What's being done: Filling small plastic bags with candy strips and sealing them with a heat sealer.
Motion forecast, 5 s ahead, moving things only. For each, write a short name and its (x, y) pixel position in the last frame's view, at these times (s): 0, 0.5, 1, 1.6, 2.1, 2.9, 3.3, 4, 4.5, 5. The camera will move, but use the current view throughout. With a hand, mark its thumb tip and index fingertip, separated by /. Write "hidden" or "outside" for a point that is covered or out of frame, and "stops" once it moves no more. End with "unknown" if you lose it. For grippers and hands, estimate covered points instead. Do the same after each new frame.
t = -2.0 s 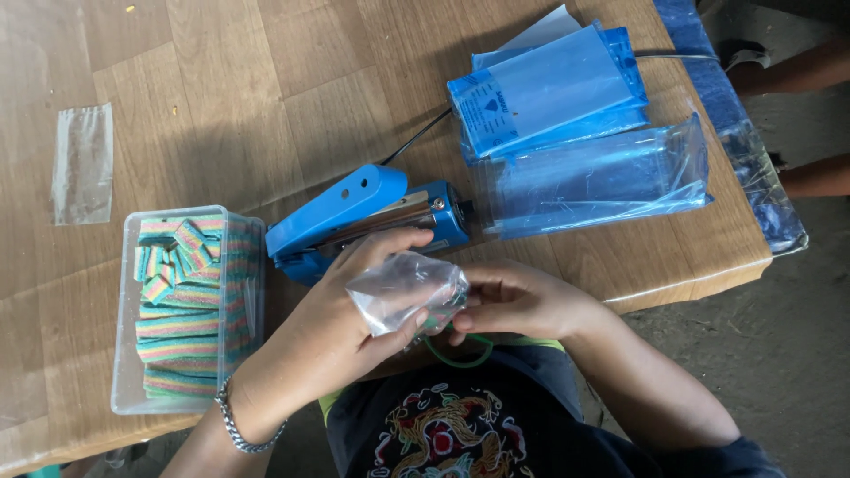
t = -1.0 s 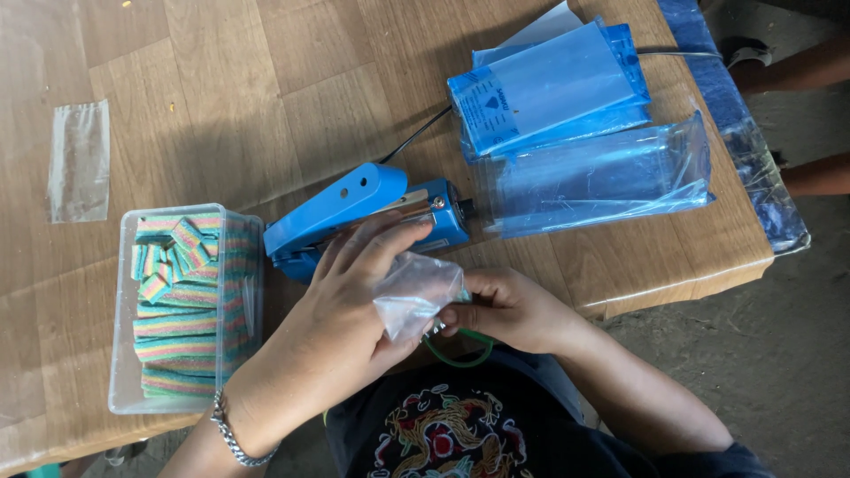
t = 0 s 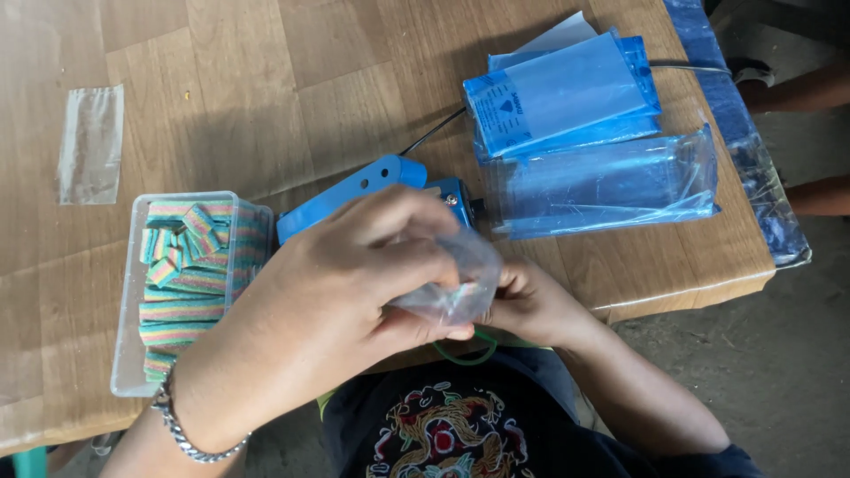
clear plastic bag with candy: (454, 281) (499, 326) (485, 250) (440, 232) (402, 251) (394, 246) (360, 248) (362, 240) (365, 243) (414, 248)
left hand: (466, 333)/(445, 287) (458, 311)/(434, 276) (449, 305)/(427, 278) (413, 311)/(408, 264) (284, 277)/(241, 215) (164, 275)/(159, 235) (191, 304)/(188, 273) (208, 302)/(207, 276) (209, 297)/(202, 268) (175, 287)/(153, 252)
right hand: (460, 312)/(446, 301) (470, 303)/(458, 279) (473, 309)/(469, 275) (461, 291)/(437, 256) (448, 307)/(437, 296) (433, 310)/(413, 282) (422, 329)/(383, 285) (439, 326)/(397, 292) (443, 329)/(398, 286) (459, 319)/(425, 276)

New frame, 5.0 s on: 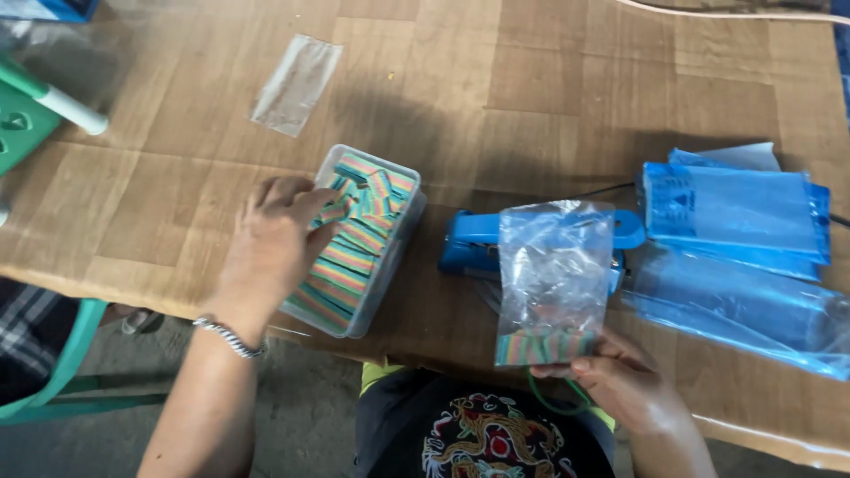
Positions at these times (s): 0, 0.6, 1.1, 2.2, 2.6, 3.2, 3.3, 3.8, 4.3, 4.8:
clear plastic bag with candy: (552, 283) (546, 278) (544, 276) (508, 300) (524, 331) (561, 308) (562, 305) (562, 281) (548, 278) (549, 278)
rainbow candy piece: hidden hidden (347, 197) (498, 241) (541, 315) hidden hidden hidden hidden hidden
left hand: (337, 229)/(337, 193) (341, 223)/(327, 207) (353, 220)/(345, 197) (482, 235)/(501, 236) (529, 304)/(528, 303) (558, 316)/(541, 310) (546, 327)/(583, 264) (337, 204)/(357, 167) (335, 195)/(347, 189) (317, 177)/(327, 172)
right hand: (574, 363)/(551, 311) (566, 353)/(544, 305) (570, 353)/(545, 304) (545, 358)/(524, 346) (552, 358)/(527, 343) (558, 359)/(545, 341) (563, 364)/(552, 345) (565, 357)/(551, 329) (560, 354)/(542, 323) (561, 350)/(543, 319)

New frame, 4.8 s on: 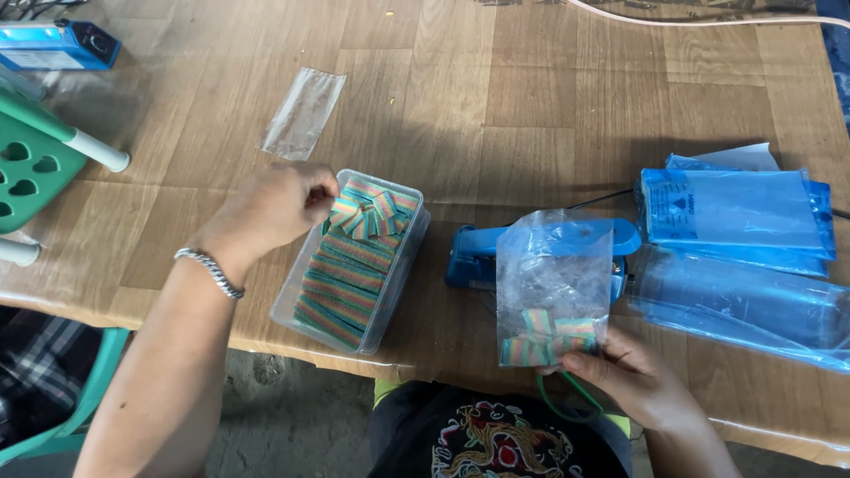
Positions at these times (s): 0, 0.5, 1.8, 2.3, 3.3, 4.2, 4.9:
clear plastic bag with candy: (554, 289) (555, 294) (561, 287) (549, 288) (519, 302) (558, 350) (580, 324)
left hand: (325, 204)/(335, 199) (315, 219)/(354, 217) (320, 249)/(350, 236) (330, 251)/(326, 244) (328, 230)/(333, 218) (508, 331)/(510, 355) (568, 331)/(528, 327)
right hand: (571, 360)/(551, 330) (573, 363)/(555, 331) (577, 355)/(555, 329) (571, 357)/(549, 332) (545, 362)/(524, 339) (553, 372)/(533, 371) (582, 398)/(560, 356)

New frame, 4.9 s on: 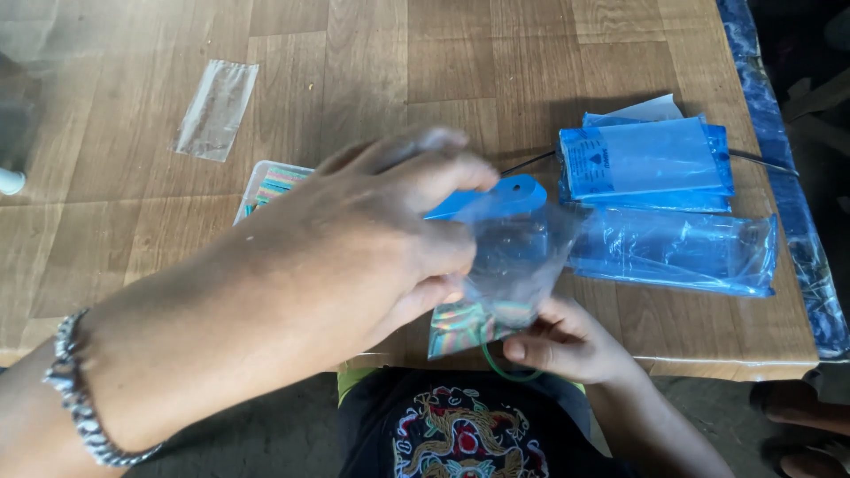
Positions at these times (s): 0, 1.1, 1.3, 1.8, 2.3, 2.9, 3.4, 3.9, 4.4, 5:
clear plastic bag with candy: (502, 281) (500, 221) (479, 208) (486, 216) (481, 229) (491, 219) (546, 288) (546, 291) (527, 280) (535, 283)
left hand: (459, 282)/(420, 283) (433, 257)/(404, 131) (448, 276)/(433, 275) (442, 255)/(440, 259) (468, 285)/(455, 241) (481, 294)/(451, 283) (513, 343)/(503, 321) (519, 338)/(516, 294) (491, 301)/(492, 295) (518, 311)/(511, 302)
right hand: (510, 352)/(487, 315) (493, 289)/(488, 264) (504, 280)/(479, 245) (484, 281)/(470, 245) (482, 289)/(475, 262) (486, 296)/(484, 280) (556, 321)/(550, 301) (553, 312)/(544, 301) (542, 316)/(542, 281) (554, 279)/(543, 277)

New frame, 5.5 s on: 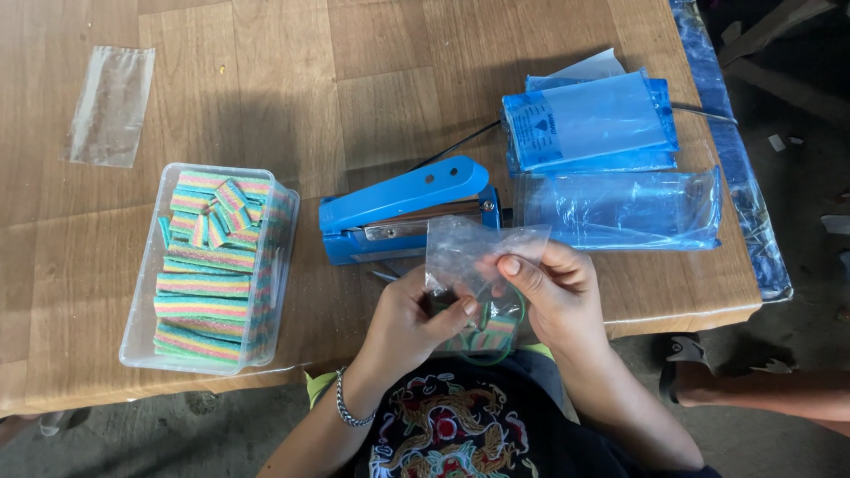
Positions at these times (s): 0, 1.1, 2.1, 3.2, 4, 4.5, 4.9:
clear plastic bag with candy: (481, 281) (431, 264) (494, 278) (500, 236) (406, 205) (417, 199) (418, 199)
blue heat sealer: (408, 215) (408, 215) (408, 215) (406, 205) (385, 237) (389, 230) (396, 229)
left hand: (479, 304)/(469, 301) (460, 299)/(454, 288) (489, 310)/(487, 303) (447, 229)/(428, 142) (230, 211)/(218, 182) (242, 227)/(176, 165) (276, 309)/(221, 276)
right hand: (501, 262)/(493, 260) (479, 312)/(480, 280) (525, 274)/(515, 259) (524, 212)/(509, 213) (421, 164)/(412, 166) (426, 148)/(420, 154) (425, 151)/(419, 157)

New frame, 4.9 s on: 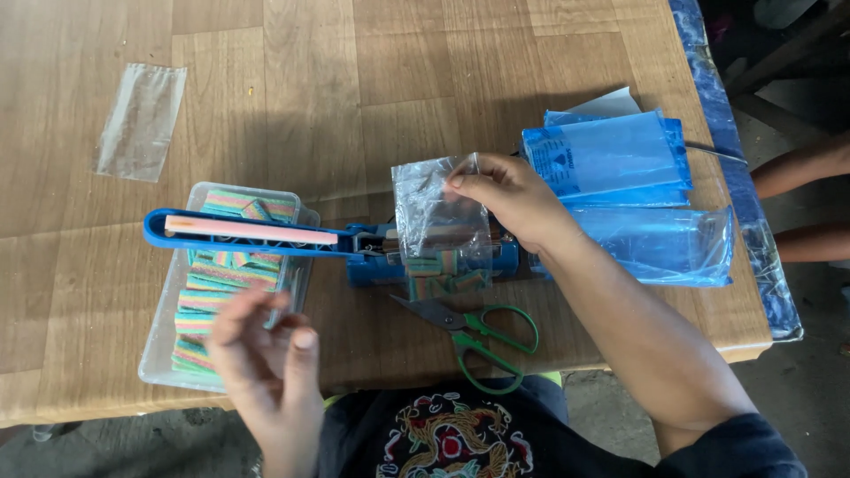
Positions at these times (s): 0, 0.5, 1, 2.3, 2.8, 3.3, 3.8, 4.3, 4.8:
clear plastic bag with candy: (442, 226) (445, 229) (447, 235) (451, 229) (459, 239) (469, 240) (455, 241) stops
left hand: (307, 334)/(256, 300) (415, 306)/(414, 295) (437, 207)/(383, 145) (466, 231)/(460, 232) (466, 231)/(468, 232) (476, 238)/(471, 236) (469, 237)/(468, 229) (467, 240)/(474, 231) (474, 240)/(474, 231)
right hand: (451, 180)/(445, 186) (452, 182)/(447, 186) (450, 177)/(444, 186) (454, 181)/(450, 189) (454, 185)/(454, 193) (471, 184)/(459, 182) (444, 187)/(434, 166) (439, 196)/(430, 179) (437, 186)/(431, 177)

